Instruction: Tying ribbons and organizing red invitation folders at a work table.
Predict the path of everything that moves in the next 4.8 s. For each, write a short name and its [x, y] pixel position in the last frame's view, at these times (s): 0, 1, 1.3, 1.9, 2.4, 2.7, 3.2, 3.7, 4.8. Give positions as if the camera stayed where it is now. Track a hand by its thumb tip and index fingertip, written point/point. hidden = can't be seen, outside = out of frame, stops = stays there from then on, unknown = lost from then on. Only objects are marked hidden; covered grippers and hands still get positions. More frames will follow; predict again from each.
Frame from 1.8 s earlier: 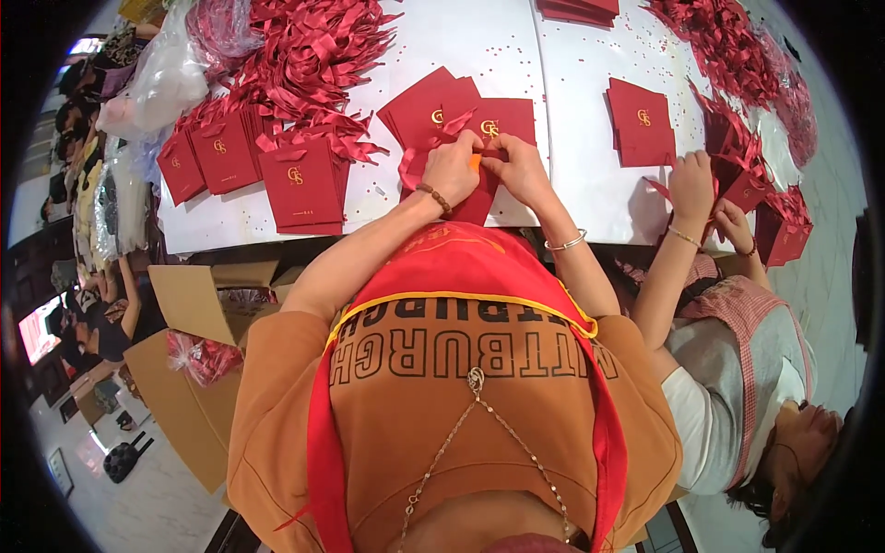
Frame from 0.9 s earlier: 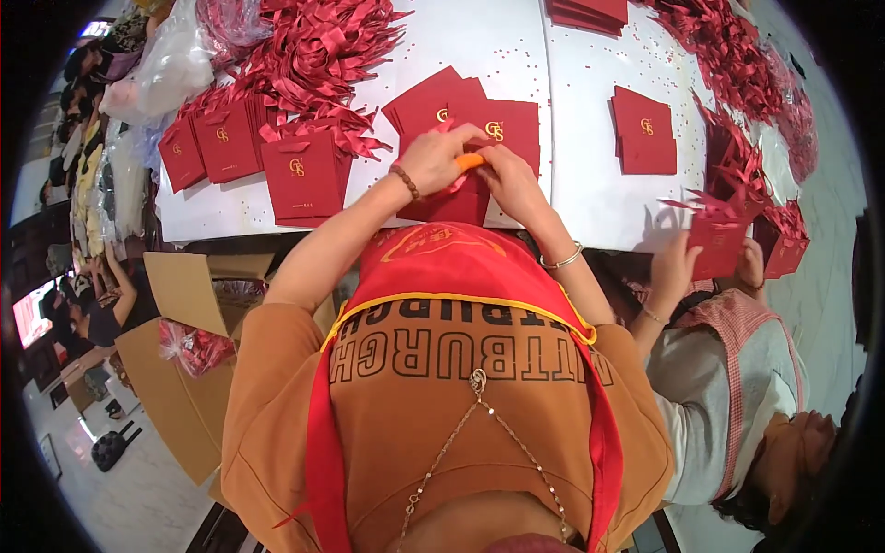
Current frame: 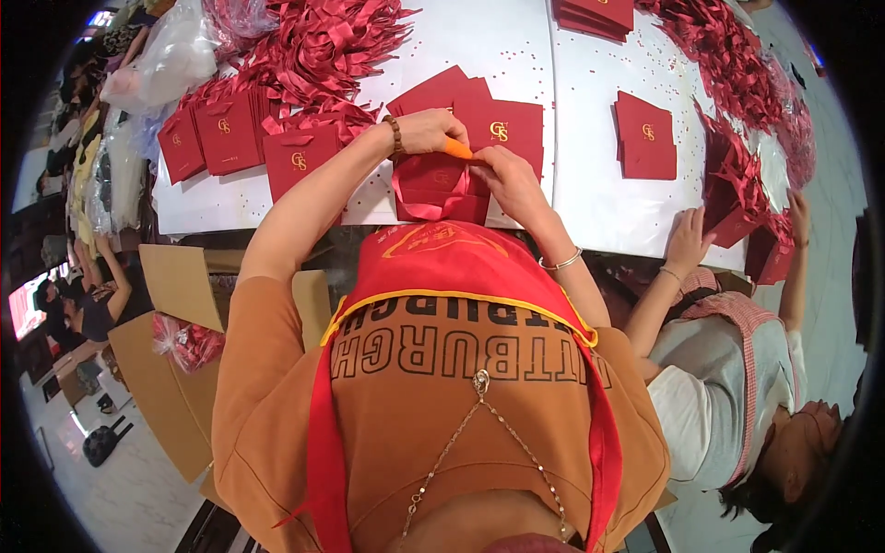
red paper gift bag with gold logo: [442, 185] [438, 178] [439, 177] [488, 165] [480, 173] [478, 175] [479, 183] stops
red satin ribbon: [426, 207] [451, 119] [469, 119] [493, 106] stops
red satin ribbon: hidden hidden hidden hidden hidden [382, 92] [382, 123] stops
left hand: [465, 154]/[461, 153] [413, 56]/[415, 63] [400, 48]/[416, 41] [392, 77]/[395, 73] [400, 82]/[408, 67] [428, 116]/[436, 106] [465, 152]/[472, 147] [469, 149]/[465, 149] [462, 152]/[463, 149]
right hand: [477, 169]/[475, 159] [480, 177]/[479, 168] [493, 175]/[492, 164] [555, 142]/[559, 136] [491, 141]/[490, 134] [484, 143]/[484, 130] [478, 153]/[491, 140] [479, 154]/[485, 139] [479, 155]/[480, 139]

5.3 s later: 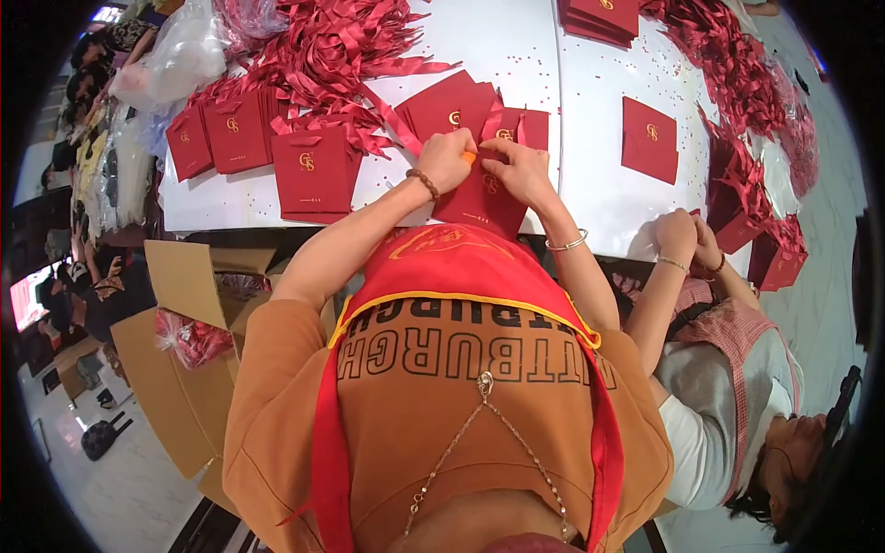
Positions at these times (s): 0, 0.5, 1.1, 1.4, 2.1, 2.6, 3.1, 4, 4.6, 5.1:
red paper gift bag with gold logo: [484, 192] [484, 191] [482, 196] [479, 197] [490, 191] [486, 191] [483, 186] [474, 191] [472, 191] [460, 188]
red satin ribbon: [494, 118] [491, 117] [493, 123] [486, 125] [505, 117] [504, 115] [513, 119] [504, 117] [503, 117] [488, 114]
red satin ribbon: [394, 123] [393, 124] [386, 116] [419, 153] [432, 158] [440, 171] [488, 123] [438, 148] [437, 145] [416, 146]
left hand: [468, 153]/[469, 145] [466, 157]/[469, 149] [468, 151]/[459, 141] [464, 158]/[453, 162] [431, 103]/[420, 106] [486, 139]/[479, 135] [492, 145]/[486, 139] [492, 161]/[494, 153] [489, 158]/[490, 152] [488, 157]/[477, 152]
right hand: [485, 162]/[483, 148] [484, 160]/[481, 149] [483, 167]/[487, 157] [476, 177]/[481, 168] [492, 160]/[499, 148] [489, 164]/[494, 148] [516, 174]/[522, 159] [507, 171]/[510, 158] [505, 174]/[504, 157] [498, 175]/[495, 159]

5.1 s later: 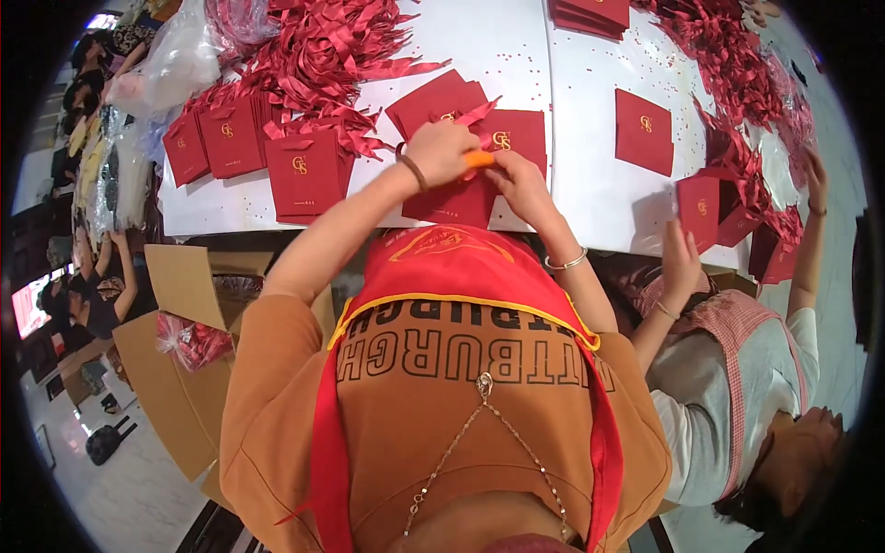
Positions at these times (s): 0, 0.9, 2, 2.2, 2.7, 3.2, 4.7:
red paper gift bag with gold logo: [452, 187] [444, 185] [438, 183] [439, 176] [378, 172] [302, 173] [295, 163]
red satin ribbon: [478, 112] [477, 129] [431, 131] [430, 120] [398, 126] hidden hidden
red satin ribbon: [407, 147] [437, 156] [449, 127] [446, 116] [410, 130] hidden hidden
left hand: [478, 155]/[468, 151] [442, 105]/[441, 113] [435, 89]/[433, 101] [410, 69]/[420, 66] [355, 156]/[347, 122] [348, 154]/[324, 132] [246, 152]/[242, 131]
right hand: [489, 173]/[485, 157] [479, 173]/[477, 162] [468, 178]/[473, 152] [474, 177]/[476, 150] [440, 140]/[449, 111] [458, 144]/[456, 133] [344, 181]/[352, 167]

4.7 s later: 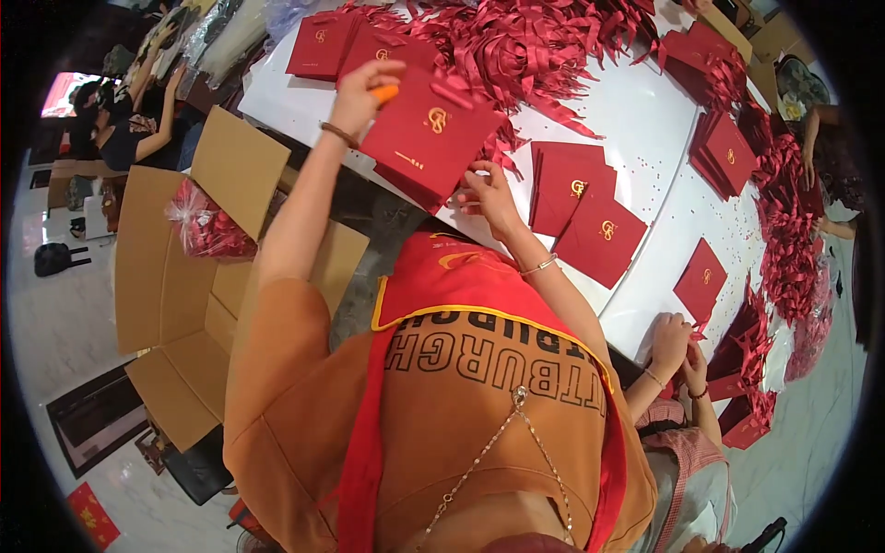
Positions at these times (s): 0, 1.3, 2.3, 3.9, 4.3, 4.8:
red paper gift bag with gold logo: [430, 131] [448, 127] stops
red paper gift bag with gold logo: [602, 239] [589, 236] [564, 246] stops
red satin ribbon: hidden hidden [528, 143] [526, 137] [525, 197] [534, 193]
left hand: [393, 90]/[402, 68] [583, 133]/[581, 129] [558, 204]/[559, 199] [559, 201]/[545, 195] [552, 211]/[544, 205] [537, 127]/[521, 117]
right hand: [463, 176]/[471, 168] [584, 221]/[613, 204] [575, 220]/[580, 211] [562, 225]/[572, 220] [559, 227]/[568, 225] [568, 220]/[579, 214]

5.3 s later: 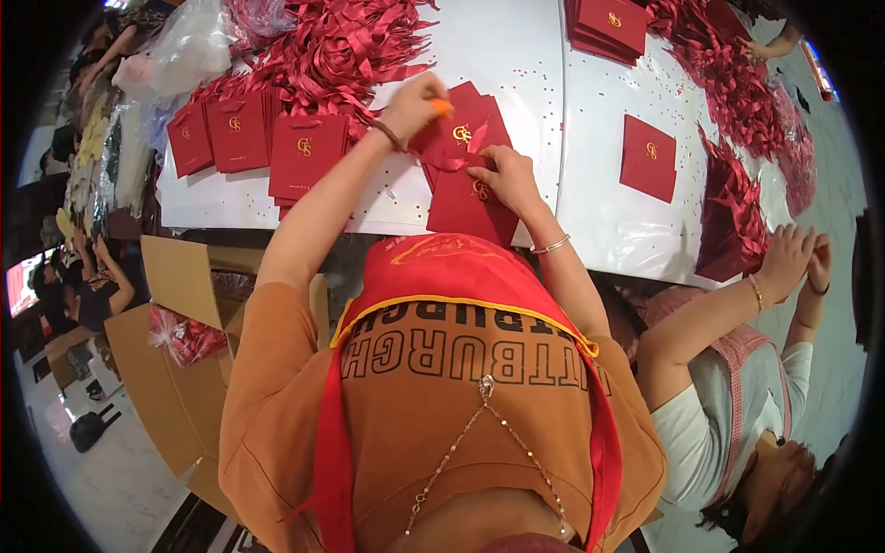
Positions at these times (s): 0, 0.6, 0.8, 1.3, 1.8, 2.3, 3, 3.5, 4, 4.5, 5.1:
red paper gift bag with gold logo: [474, 200] [475, 199] [476, 200] [475, 206] [476, 207] [475, 208] [466, 206] [465, 204] [463, 204] [467, 195] [486, 187]
red satin ribbon: [440, 160] [439, 170] [447, 161] [467, 141] [468, 142] [465, 146] [454, 191] [471, 179] [471, 182] [532, 144] [537, 154]
left hand: [446, 108]/[443, 101] [478, 146]/[481, 139] [481, 145]/[484, 138] [488, 172]/[489, 172] [490, 172]/[495, 162] [497, 174]/[496, 164] [485, 169]/[473, 170] [490, 137]/[482, 142] [507, 149]/[488, 149] [450, 82]/[465, 86] [430, 79]/[423, 73]
right hand: [470, 171]/[481, 158] [509, 187]/[512, 168] [512, 183]/[518, 172] [506, 178]/[505, 167] [506, 180]/[505, 168] [510, 179]/[511, 171] [501, 187]/[496, 175] [497, 190]/[497, 180] [496, 190]/[498, 179] [517, 189]/[514, 176] [544, 158]/[543, 161]

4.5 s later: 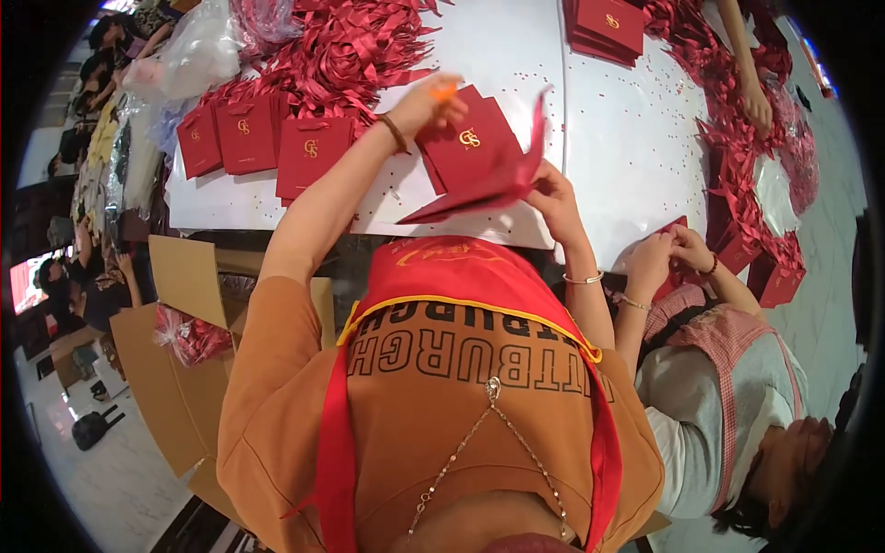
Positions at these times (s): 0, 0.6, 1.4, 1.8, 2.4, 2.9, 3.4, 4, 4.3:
red paper gift bag with gold logo: [470, 196] [490, 189] [465, 186] [469, 182] [470, 198] stops
red satin ribbon: [534, 145] [539, 157] [507, 127] [496, 121] [484, 125] [488, 125] stops
left hand: [453, 87]/[468, 91] [434, 85]/[428, 79] [424, 169]/[416, 165] [430, 168]/[422, 165] [446, 165]/[448, 161] stops
right hand: [519, 190]/[517, 177] [546, 160]/[545, 163] [460, 163]/[453, 145] [477, 152]/[469, 134] [467, 169]/[462, 153] [473, 170]/[463, 151] [472, 171]/[463, 154] stops

